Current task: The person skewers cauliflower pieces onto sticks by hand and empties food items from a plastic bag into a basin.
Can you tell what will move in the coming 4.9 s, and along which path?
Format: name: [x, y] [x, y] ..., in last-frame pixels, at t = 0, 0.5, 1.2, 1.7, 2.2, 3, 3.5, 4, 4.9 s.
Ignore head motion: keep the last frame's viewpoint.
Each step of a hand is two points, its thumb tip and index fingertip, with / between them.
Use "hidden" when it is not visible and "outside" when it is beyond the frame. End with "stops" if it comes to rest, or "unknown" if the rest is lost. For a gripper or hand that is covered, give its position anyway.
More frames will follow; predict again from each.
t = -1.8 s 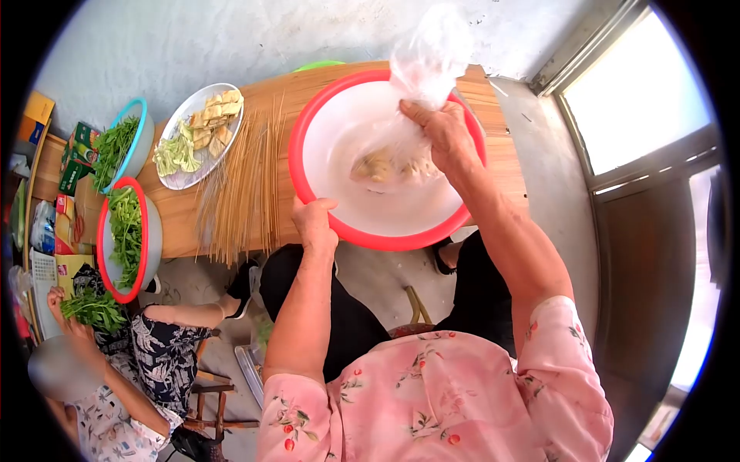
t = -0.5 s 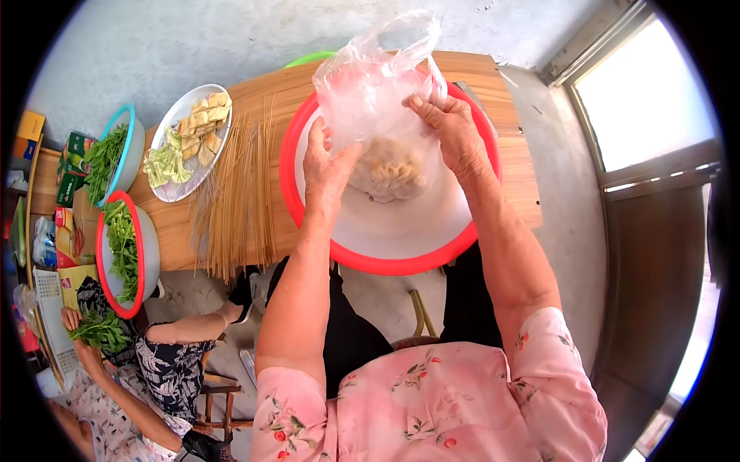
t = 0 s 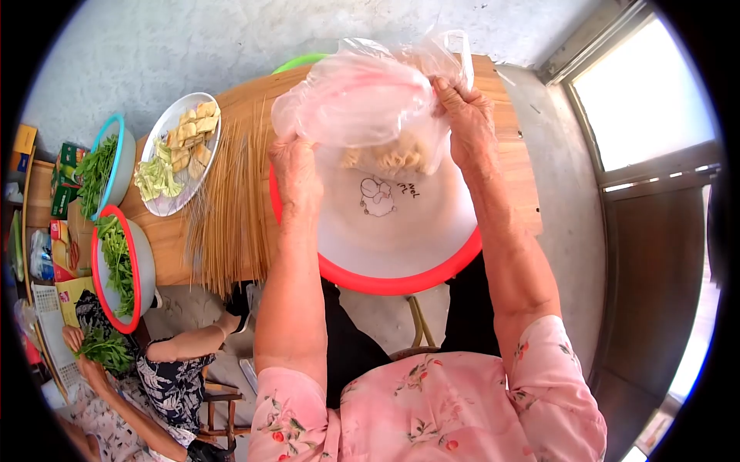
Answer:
clear plastic bag of food: [376, 115] [381, 121] [432, 110] [565, 201] [619, 310] [540, 244] [554, 240] stops
left hand: [317, 123]/[315, 112] [296, 113]/[304, 107] [370, 145]/[366, 134] [339, 169]/[335, 155] [322, 230]/[313, 216] [258, 274]/[250, 266] [261, 267]/[251, 259] [276, 262]/[267, 253] [270, 263]/[266, 254]
right hand: [436, 79]/[426, 81] [439, 96]/[442, 73] [399, 118]/[399, 107] [604, 145]/[600, 144] [640, 280]/[635, 285] [545, 227]/[543, 228] [540, 277]/[536, 274] [486, 322]/[486, 324] [492, 330]/[497, 322]

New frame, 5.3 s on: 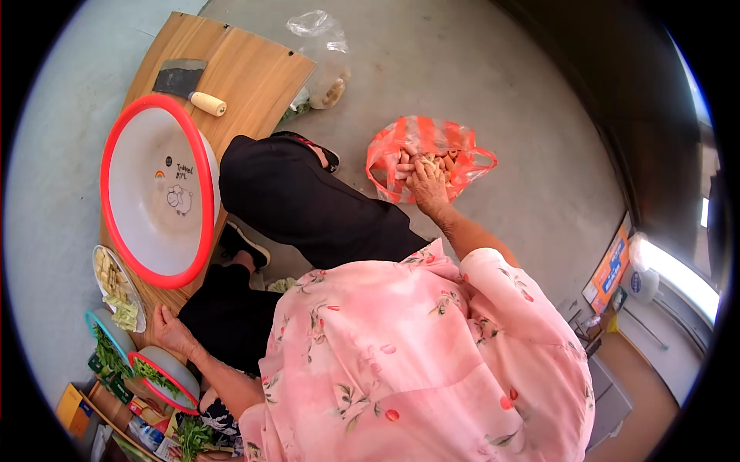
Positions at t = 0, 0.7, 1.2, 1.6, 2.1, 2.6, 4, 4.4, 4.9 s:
red and white striped plastic bag: [425, 159] [425, 160] [428, 159] [430, 160] [424, 152] [420, 156] [52, 288] [115, 247] [134, 219]
pile of sausage and fish cake pieces: [428, 165] [428, 165] [428, 165] [437, 162] [423, 155] [431, 159] [77, 360] [86, 294] [101, 245]
left hand: [161, 306]/[158, 303] [148, 276]/[139, 271] [389, 140]/[352, 135] [408, 166]/[398, 148] [420, 175]/[428, 167] [375, 125]/[371, 116] [107, 329]/[110, 280] [137, 297]/[141, 275] [154, 273]/[141, 272]
right hand: [417, 189]/[412, 172] [473, 179]/[479, 177] [481, 164]/[480, 165] [484, 144]/[482, 146] [424, 167]/[422, 161] [438, 149]/[440, 158] unknown

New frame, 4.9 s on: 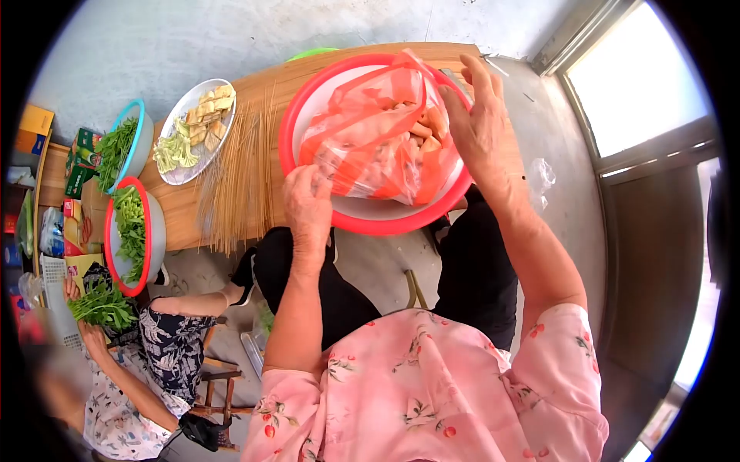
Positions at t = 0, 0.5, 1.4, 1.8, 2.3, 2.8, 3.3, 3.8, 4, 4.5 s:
red and white striped plastic bag: [376, 136] [368, 136] [344, 135] [363, 128] [377, 125] [373, 119] [373, 135] [372, 156] [372, 161] [367, 116]
pile of sausage and fish cake pieces: [419, 133] [419, 133] hidden hidden hidden hidden hidden [384, 184] [380, 184] [363, 212]
left hand: [326, 183]/[314, 166] [304, 181]/[296, 168] [301, 182]/[289, 177] [319, 172]/[311, 165] [314, 135]/[307, 134] [310, 141]/[304, 141] [285, 78]/[286, 82] [299, 127]/[279, 113] [289, 142]/[277, 131] [226, 10]/[233, 9]
right hand: [440, 91]/[457, 67] [363, 165]/[364, 145] [348, 37]/[346, 52] [366, 37]/[368, 47] [431, 154]/[434, 145] [430, 161]/[437, 159] [440, 99]/[451, 100] [428, 195]/[437, 173] [432, 187]/[437, 180] [458, 55]/[458, 59]

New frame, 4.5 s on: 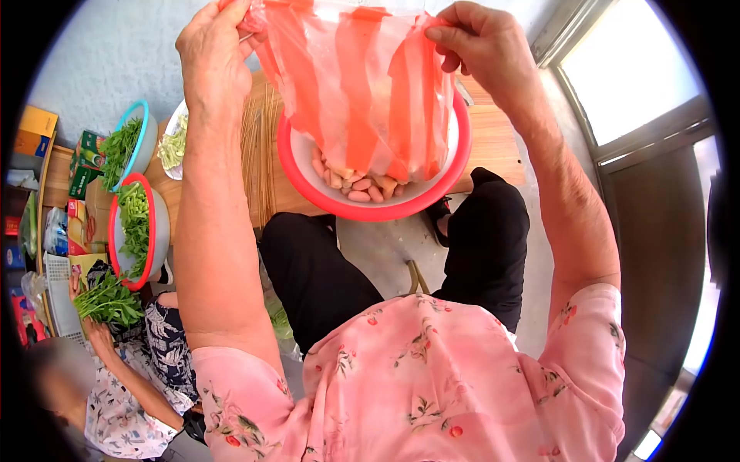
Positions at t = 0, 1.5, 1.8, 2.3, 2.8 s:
red and white striped plastic bag: [361, 87] [329, 62] [348, 61] [358, 47] [442, 68]
pile of sausage and fish cake pieces: [361, 179] [390, 164] stops
left hand: outside [198, 42]/[198, 38] [216, 44]/[218, 40] [226, 45]/[230, 45] [425, 14]/outside
right hand: [436, 27]/[437, 30] outside outside [462, 19]/[459, 18] [450, 7]/outside

